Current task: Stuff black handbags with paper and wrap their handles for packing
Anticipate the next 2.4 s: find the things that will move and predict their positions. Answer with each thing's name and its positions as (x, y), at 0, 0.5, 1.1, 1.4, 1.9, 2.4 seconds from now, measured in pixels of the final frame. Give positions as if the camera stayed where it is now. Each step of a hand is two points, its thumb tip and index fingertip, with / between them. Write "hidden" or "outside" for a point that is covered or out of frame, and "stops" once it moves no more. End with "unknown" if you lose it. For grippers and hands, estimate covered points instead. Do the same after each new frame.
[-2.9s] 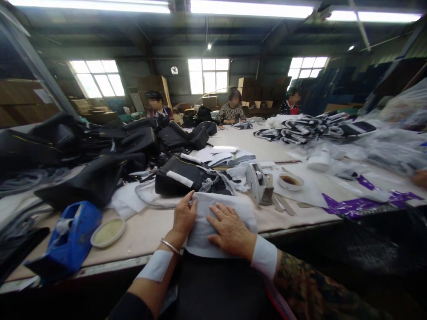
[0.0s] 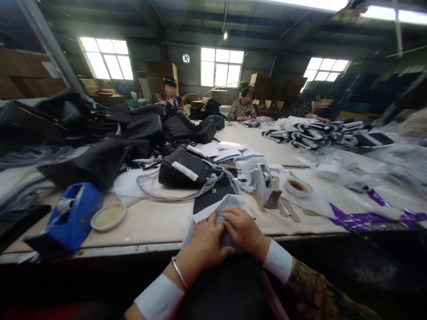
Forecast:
left hand: (231, 251)/(228, 222) (224, 225)/(216, 210) (221, 225)/(216, 206) (228, 220)/(226, 210) (228, 222)/(226, 213) (229, 226)/(219, 209)
right hand: (226, 221)/(220, 218) (219, 226)/(216, 216) (215, 243)/(215, 212) (222, 247)/(221, 223) (225, 248)/(227, 253) (226, 257)/(225, 252)

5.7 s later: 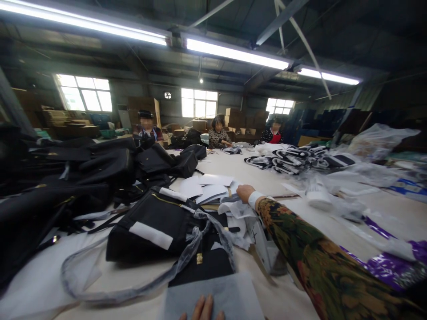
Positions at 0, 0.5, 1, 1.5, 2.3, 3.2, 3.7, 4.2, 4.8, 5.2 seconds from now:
right hand: (238, 199)/(238, 194) (233, 201)/(234, 198) (242, 247)/(239, 242) outside/(248, 309) outside unknown

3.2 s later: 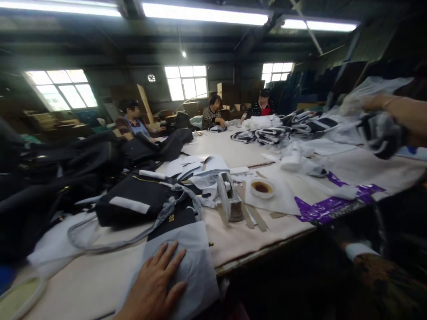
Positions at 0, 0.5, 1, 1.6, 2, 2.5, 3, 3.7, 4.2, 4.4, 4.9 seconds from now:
black handbag with gold clasp: (170, 289) outside outside outside outside outside outside outside outside outside outside
white tissue paper sheet: (179, 268) (182, 274) (178, 282) (170, 311) (171, 306) (173, 302) (168, 304) (167, 305) (170, 301) (168, 302) outside
small white paper roll: hidden hidden hidden (142, 268) (159, 259) (158, 265) (162, 260) (165, 269) (167, 264) (167, 263) hidden
left hand: (180, 280)/(185, 251) (184, 285)/(186, 252) (185, 295)/(184, 257) outside/(176, 271) (184, 317)/(176, 270) (181, 316)/(178, 271) (165, 283)/(167, 261) (180, 312)/(172, 258) (178, 313)/(172, 258) (177, 313)/(172, 258) (176, 314)/(175, 270)

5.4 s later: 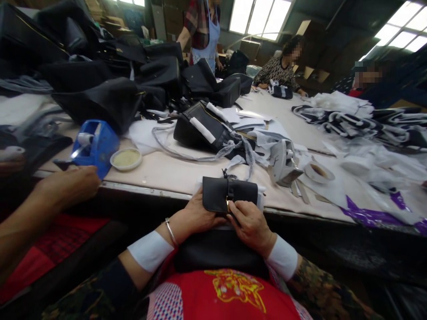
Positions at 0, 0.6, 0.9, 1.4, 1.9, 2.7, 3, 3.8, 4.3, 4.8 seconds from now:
black handbag with gold clasp: (223, 231) (224, 232) (225, 233) (232, 235) (243, 235) (252, 234) (253, 235) (255, 235) (253, 234) (251, 236)
white tissue paper sheet: (225, 221) (213, 222) (215, 222) (223, 222) (232, 219) (233, 213) stops
left hand: (226, 221)/(230, 202) (201, 216)/(193, 209) (209, 224)/(213, 215) (216, 226)/(221, 215) (226, 223)/(229, 215) (235, 216)/(239, 206) (236, 215)/(241, 206) stops
right hand: (231, 216)/(227, 205) (235, 223)/(226, 211) (231, 227)/(227, 218) (244, 216)/(241, 221) (259, 206)/(248, 202) (261, 201)/(251, 200) (261, 206)/(249, 202) (257, 207)/(250, 207) (258, 208)/(251, 208) (255, 212)/(249, 212)

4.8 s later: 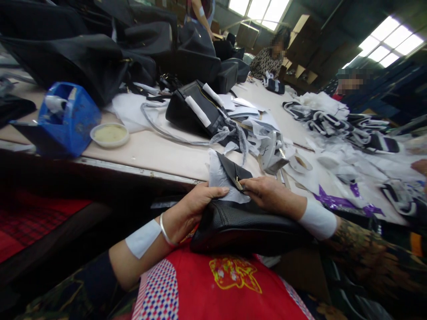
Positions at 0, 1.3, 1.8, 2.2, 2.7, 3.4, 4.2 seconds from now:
black handbag with gold clasp: (242, 212) (244, 206) (242, 206) (243, 205) (225, 210) (221, 210) (238, 64)
white tissue paper sheet: (227, 189) (228, 187) (227, 186) (227, 186) (214, 196) (228, 198) (246, 57)
left hand: (234, 192)/(237, 187) (231, 188)/(235, 184) (230, 189)/(233, 183) (228, 189)/(233, 186) (219, 185)/(215, 184) (230, 182)/(211, 185) (257, 34)/(240, 33)
right hand: (247, 192)/(240, 192) (244, 189)/(248, 192) (246, 187)/(248, 189) (248, 186)/(247, 185) (231, 202)/(228, 201) (297, 202)/(291, 201) unknown

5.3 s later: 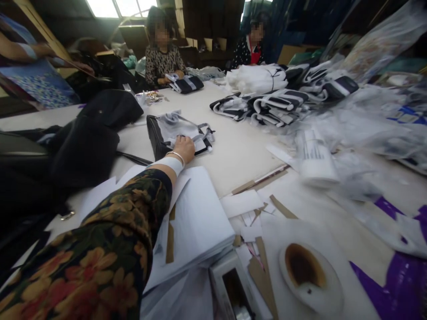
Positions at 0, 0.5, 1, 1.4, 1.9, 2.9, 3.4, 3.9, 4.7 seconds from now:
left hand: (194, 154)/(192, 145) outside/(12, 239) unknown

